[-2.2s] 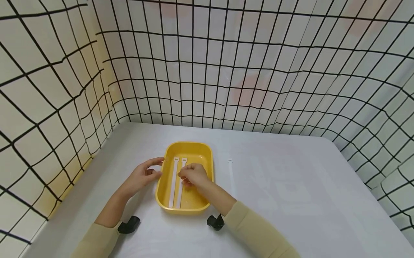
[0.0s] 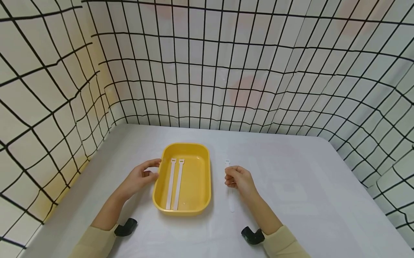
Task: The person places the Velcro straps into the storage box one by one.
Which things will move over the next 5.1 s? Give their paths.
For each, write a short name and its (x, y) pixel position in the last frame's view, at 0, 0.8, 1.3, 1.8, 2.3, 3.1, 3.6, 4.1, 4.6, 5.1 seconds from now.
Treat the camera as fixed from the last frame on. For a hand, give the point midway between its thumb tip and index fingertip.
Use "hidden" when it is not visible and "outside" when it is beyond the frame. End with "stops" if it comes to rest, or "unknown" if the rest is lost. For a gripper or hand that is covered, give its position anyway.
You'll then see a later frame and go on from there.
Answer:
white Velcro strap: (230, 186) (230, 186) (230, 186) (229, 184) (230, 185) (226, 180) (224, 178) (218, 177) (210, 179) (201, 179)
right hand: (228, 171) (232, 177) (233, 179) (232, 181) (233, 181) (228, 175) (226, 172) (221, 172) (213, 174) (206, 173)

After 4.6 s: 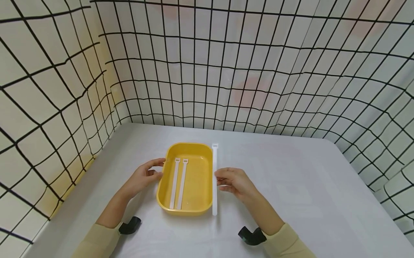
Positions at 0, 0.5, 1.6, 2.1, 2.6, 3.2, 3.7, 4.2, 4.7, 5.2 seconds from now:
white Velcro strap: (215, 179) (206, 179) (193, 175) (190, 174) (186, 173) (186, 176) (187, 179) (188, 181) stops
right hand: (218, 174) (210, 174) (197, 169) (193, 167) (190, 167) (191, 171) (193, 176) (195, 179) stops

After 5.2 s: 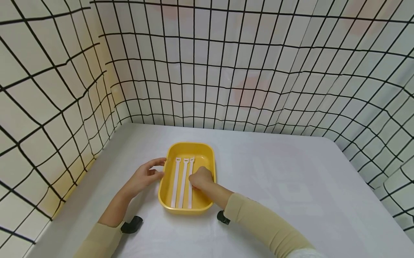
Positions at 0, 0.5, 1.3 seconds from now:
right hand: (197, 180) (196, 179) (191, 164)

